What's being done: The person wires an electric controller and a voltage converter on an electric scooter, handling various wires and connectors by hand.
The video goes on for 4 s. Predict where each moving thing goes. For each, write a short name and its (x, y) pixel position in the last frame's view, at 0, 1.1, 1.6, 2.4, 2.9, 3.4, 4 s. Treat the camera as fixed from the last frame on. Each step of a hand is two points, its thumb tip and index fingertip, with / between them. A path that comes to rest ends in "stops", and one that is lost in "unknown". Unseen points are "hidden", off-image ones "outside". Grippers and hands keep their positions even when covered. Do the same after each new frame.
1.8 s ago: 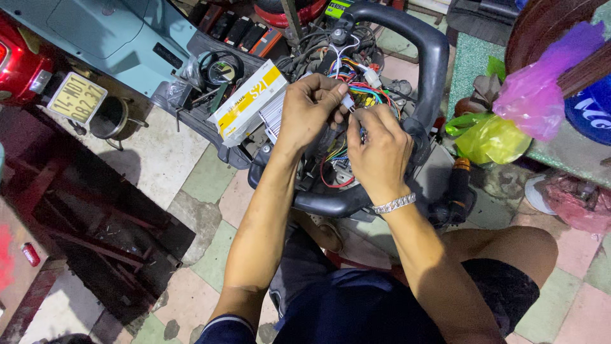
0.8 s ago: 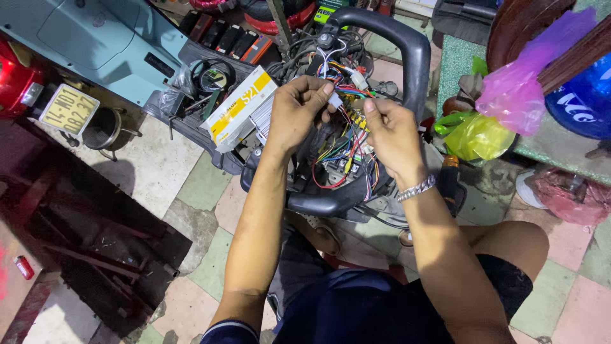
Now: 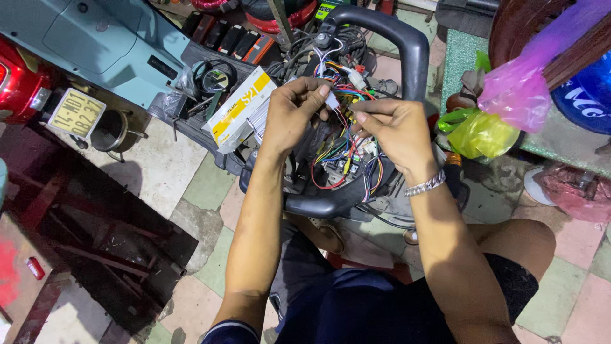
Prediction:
white plastic wire connector: (331, 100) (331, 103) (334, 106) (334, 106) (335, 105) (348, 91) (348, 91)
black and orange throttle grip: (453, 180) (453, 180) (453, 180) (453, 180) (454, 184) (455, 186) (413, 291)
black cable with thin colored wire ends: (355, 115) (346, 116) (346, 118) (346, 120) (352, 122) (371, 156) (371, 156)
left hand: (326, 90)/(330, 87) (324, 91)/(328, 88) (328, 94)/(329, 95) (329, 96)/(330, 95) (330, 94)/(331, 89) (313, 161)/(309, 153) (368, 310)/(368, 267)
right hand: (357, 114)/(356, 105) (347, 113)/(350, 102) (346, 113)/(354, 101) (348, 117)/(352, 106) (363, 114)/(366, 106) (446, 167)/(472, 162) (433, 267)/(432, 266)

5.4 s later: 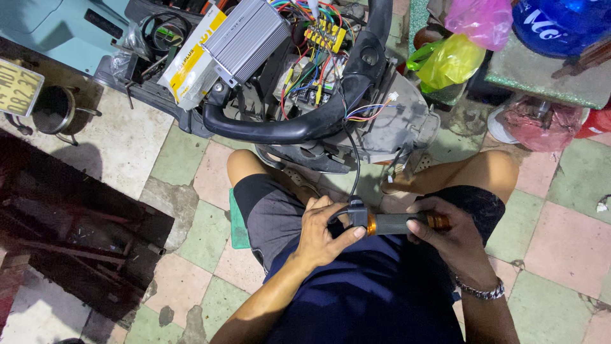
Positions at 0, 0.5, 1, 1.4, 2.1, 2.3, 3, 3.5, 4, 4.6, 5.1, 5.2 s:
black and orange throttle grip: (393, 223) (394, 222) (393, 222) (391, 220) (413, 211) (411, 207) (398, 225) (394, 218) (393, 216) (389, 216) stops
left hand: (363, 233)/(353, 210) (363, 231)/(353, 215) (364, 230)/(350, 216) (359, 224)/(350, 212) (360, 219)/(355, 188) (377, 217)/(372, 177) (385, 217)/(383, 195) (380, 202)/(373, 188) (378, 202)/(371, 188) (375, 202)/(372, 185) (373, 197)/(370, 185) (372, 198)/(370, 185)
right hand: (409, 224)/(411, 213) (411, 222)/(411, 211) (409, 222)/(410, 211) (408, 218)/(407, 209) (432, 216)/(427, 202) (427, 226)/(430, 202) (403, 243)/(397, 227) (394, 238)/(398, 206) (399, 233)/(402, 214) (394, 238)/(397, 222) (393, 234)/(396, 203) (392, 232)/(395, 201)

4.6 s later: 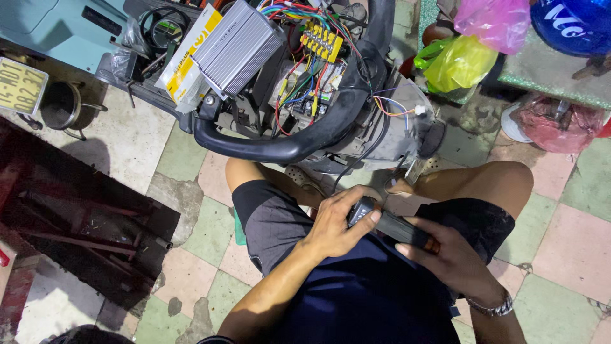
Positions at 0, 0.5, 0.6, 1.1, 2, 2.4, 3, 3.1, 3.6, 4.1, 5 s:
right hand: (397, 249)/(400, 230) (396, 245)/(399, 212) (394, 244)/(399, 211) (417, 231)/(400, 234) (391, 245)/(394, 224) (404, 238)/(398, 234) (395, 247)/(392, 231) (394, 246)/(391, 225) (393, 245)/(392, 220) (410, 235)/(398, 237) (400, 243)/(399, 215)

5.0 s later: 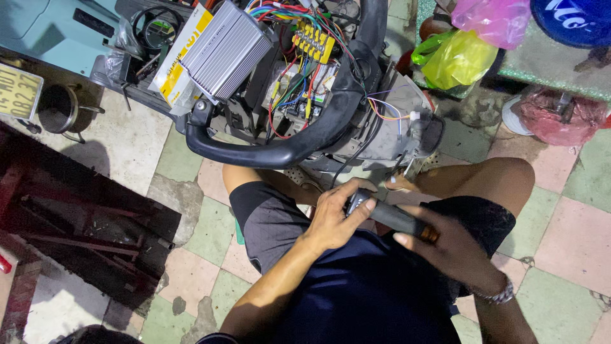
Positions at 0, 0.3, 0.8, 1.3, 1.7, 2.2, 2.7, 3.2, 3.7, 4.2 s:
white plastic wire connector: hidden hidden outside outside outside (307, 1) stops
black and orange throttle grip: (392, 217) (422, 163) (425, 123) (417, 125) stops
black cable with thin colored wire ends: (355, 60) (355, 60) (355, 60) (355, 60) (344, 41) (340, 44) (341, 42) (344, 47) (345, 44) (342, 53)
left hand: (374, 203)/(373, 187) (413, 197)/(396, 163) (422, 163)/(416, 135) (384, 212)/(385, 196) outside outside/(282, 14) stops
right hand: (399, 241)/(398, 212) (439, 156)/(440, 150) (427, 133)/(438, 113) (460, 77)/(469, 68) (328, 11)/(324, 14) (324, 21)/(324, 22) (328, 12)/(324, 13) (326, 21)/(324, 29) (337, 9)/(334, 17) (333, 32)/(326, 31)

